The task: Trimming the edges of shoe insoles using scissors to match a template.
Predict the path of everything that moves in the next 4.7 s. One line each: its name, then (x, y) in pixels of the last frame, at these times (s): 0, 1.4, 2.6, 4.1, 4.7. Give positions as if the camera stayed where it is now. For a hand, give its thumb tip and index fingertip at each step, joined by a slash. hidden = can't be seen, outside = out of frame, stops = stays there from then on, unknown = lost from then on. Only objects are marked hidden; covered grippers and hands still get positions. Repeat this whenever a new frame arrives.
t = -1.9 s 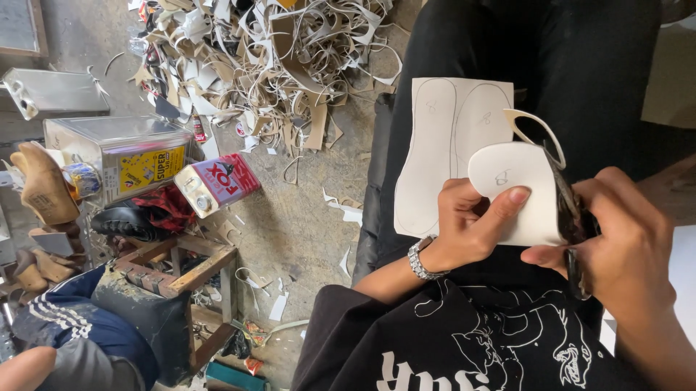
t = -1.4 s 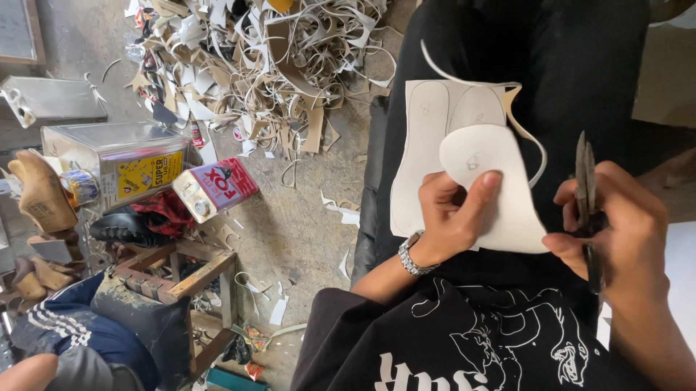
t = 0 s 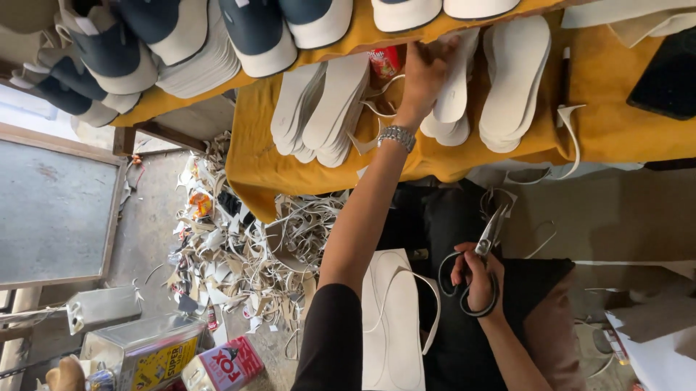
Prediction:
black-handled metal scissors: (481, 252) (488, 253) (478, 267) (440, 358) (440, 352)
white sheet with traced insole outline: (389, 320) (389, 320) (384, 313) (373, 258) (386, 260)
left hand: (442, 65)/(437, 34) (367, 329)/(375, 315) (353, 332)/(339, 308) (363, 292)/(338, 283) (374, 298)/(349, 288)
right hand: (468, 250)/(455, 251) (480, 249)/(468, 249) (482, 242)/(463, 239) (419, 376)/(439, 366) (420, 371)/(438, 363)

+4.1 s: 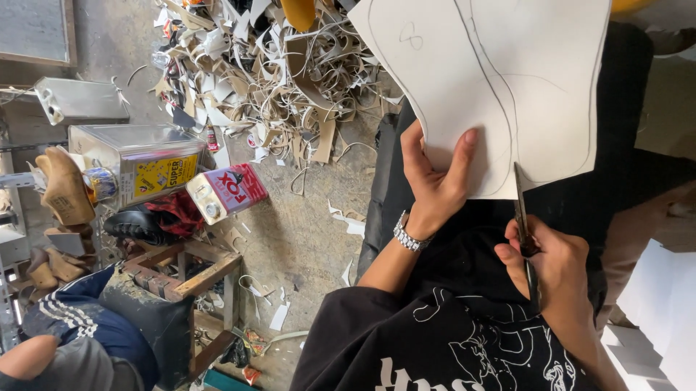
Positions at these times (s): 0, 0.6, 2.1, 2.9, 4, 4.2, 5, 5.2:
black-handled metal scissors: (525, 234) (532, 228) (548, 228) (564, 236) stops
white sheet with traced insole outline: (495, 92) (520, 99) (546, 109) (581, 127) (585, 146) (581, 149) (577, 153) (572, 154)
left hand: (469, 138)/(436, 117) (487, 149)/(455, 128) (509, 171)/(474, 141) (523, 201)/(494, 154) (537, 180)/(504, 200) (535, 185)/(500, 207) (534, 196)/(492, 213) (530, 195)/(503, 212)
right hand: (498, 247)/(511, 239) (508, 244)/(512, 237) (516, 247)/(537, 244) (536, 259)/(546, 235) (528, 259)/(548, 223) (528, 256)/(542, 220) (532, 265)/(540, 225) (531, 260)/(535, 227)

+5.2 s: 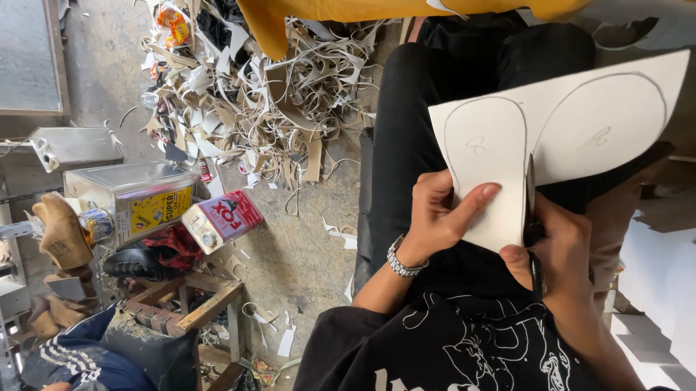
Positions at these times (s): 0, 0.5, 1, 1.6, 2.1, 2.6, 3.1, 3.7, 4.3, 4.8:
black-handled metal scissors: (531, 223) (525, 224) (517, 230) (524, 232) (525, 226) (532, 225) (506, 231) (555, 206) (505, 233) (506, 233)
white sheet with traced insole outline: (527, 147) (520, 149) (497, 153) (506, 162) (508, 169) (506, 184) (476, 210) (429, 195) (452, 209) (451, 209)
left hand: (494, 189)/(473, 208) (485, 157)/(461, 183) (466, 162)/(461, 168) (477, 175)/(471, 176) (482, 181)/(482, 171) (488, 195)/(482, 196) (470, 215)/(463, 223) (428, 186)/(430, 174) (456, 195)/(453, 210) (455, 194)/(449, 214)
right hand: (504, 252)/(510, 220) (501, 253)/(509, 208) (490, 256)/(507, 238) (496, 264)/(510, 234) (501, 264)/(518, 240) (502, 262)/(516, 220) (485, 257)/(498, 235) (536, 206)/(523, 196) (477, 259)/(493, 236) (472, 253)/(508, 252)

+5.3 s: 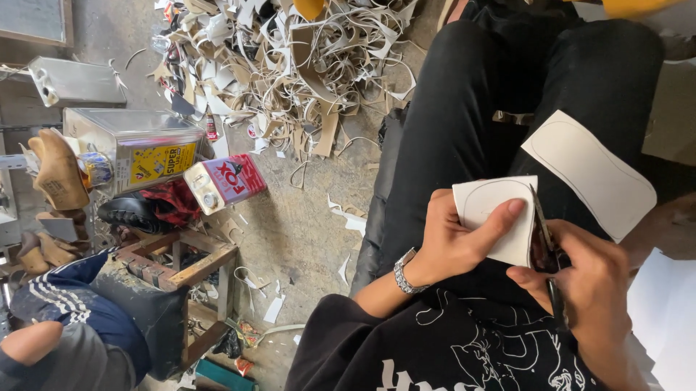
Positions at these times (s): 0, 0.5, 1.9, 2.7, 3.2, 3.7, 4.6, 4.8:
black-handled metal scissors: (546, 250) (562, 255) (578, 254) (578, 254) (559, 254) (564, 259) (576, 259) (577, 258)
white sheet with traced insole outline: (500, 217) (508, 231) (487, 239) (445, 239) (467, 215) (459, 224) (442, 206) (441, 194)
left hand: (520, 205)/(513, 214) (529, 228)/(532, 220) (517, 247)/(523, 245) (420, 186)/(446, 209) (530, 220)/(539, 251) (538, 225)/(535, 257) (528, 236)/(527, 222) (490, 204)/(526, 225)
right hand: (510, 273)/(540, 248) (519, 280)/(564, 269) (527, 287)/(584, 258) (532, 285)/(572, 252) (516, 281)/(548, 250) (516, 286)/(555, 255) (522, 291)/(570, 248) (528, 291)/(582, 259)

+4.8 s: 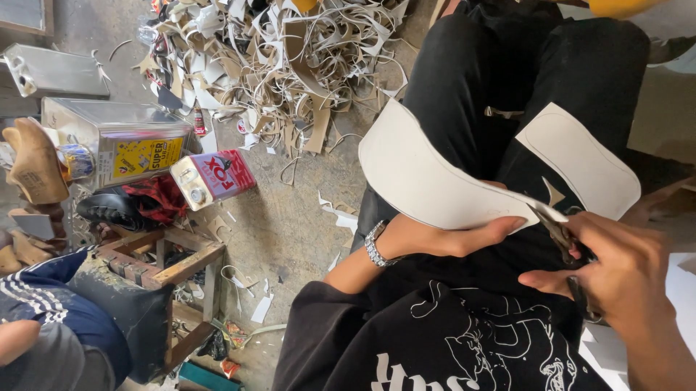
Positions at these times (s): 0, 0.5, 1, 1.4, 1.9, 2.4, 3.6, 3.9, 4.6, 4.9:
black-handled metal scissors: (565, 248) (564, 246) (564, 249) (558, 249) (555, 251) (551, 248) (536, 241) (537, 244) (526, 258) (523, 260)
white sheet with traced insole outline: (435, 187) (448, 169) (450, 161) (458, 161) (454, 141) (463, 152) (471, 153) (467, 146) (458, 146) (464, 153)
left hand: (482, 197)/(517, 216) (503, 216)/(498, 225) (502, 216)/(507, 218) (509, 224)/(496, 235) (484, 195)/(456, 224) (491, 200)/(462, 228) (488, 201)/(473, 222) (482, 175)/(450, 209) (459, 166)/(451, 189) (460, 163)/(445, 191)
right hand: (519, 279)/(570, 249) (518, 276)/(585, 259) (514, 272)/(575, 257) (512, 272)/(562, 251) (511, 274)/(552, 248) (509, 273)/(544, 243) (499, 264)/(531, 244) (496, 263)/(530, 244) (497, 285)/(508, 239) (511, 266)/(505, 238)

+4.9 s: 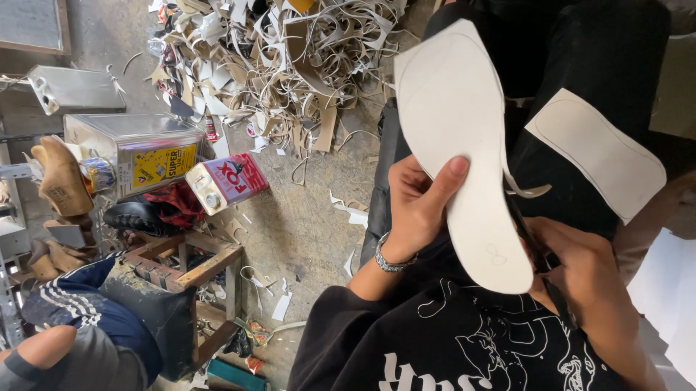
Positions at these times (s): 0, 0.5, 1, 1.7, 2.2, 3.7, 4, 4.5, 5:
black-handled metal scissors: (537, 256) (544, 241) (535, 202) (534, 204) (544, 212) (563, 227) (566, 242) stops
white sheet with traced insole outline: (465, 152) (469, 165) (481, 179) (484, 190) (495, 199) (503, 221) (504, 221) (499, 225) (498, 227)
left hand: (461, 162)/(448, 191) (479, 182)/(441, 217) (493, 192)/(457, 226) (502, 201)/(467, 230) (509, 210)/(471, 237) (512, 202)/(486, 217) (513, 208)/(495, 212) (514, 203)/(492, 221) (512, 211)/(490, 222)
right hand: (524, 264)/(517, 234) (546, 263)/(529, 251) (548, 256)/(539, 269) (549, 249)/(531, 246) (549, 243)/(534, 248) (566, 251)/(557, 250) (559, 243)/(566, 266) (543, 256)/(560, 259) (524, 268)/(560, 260)

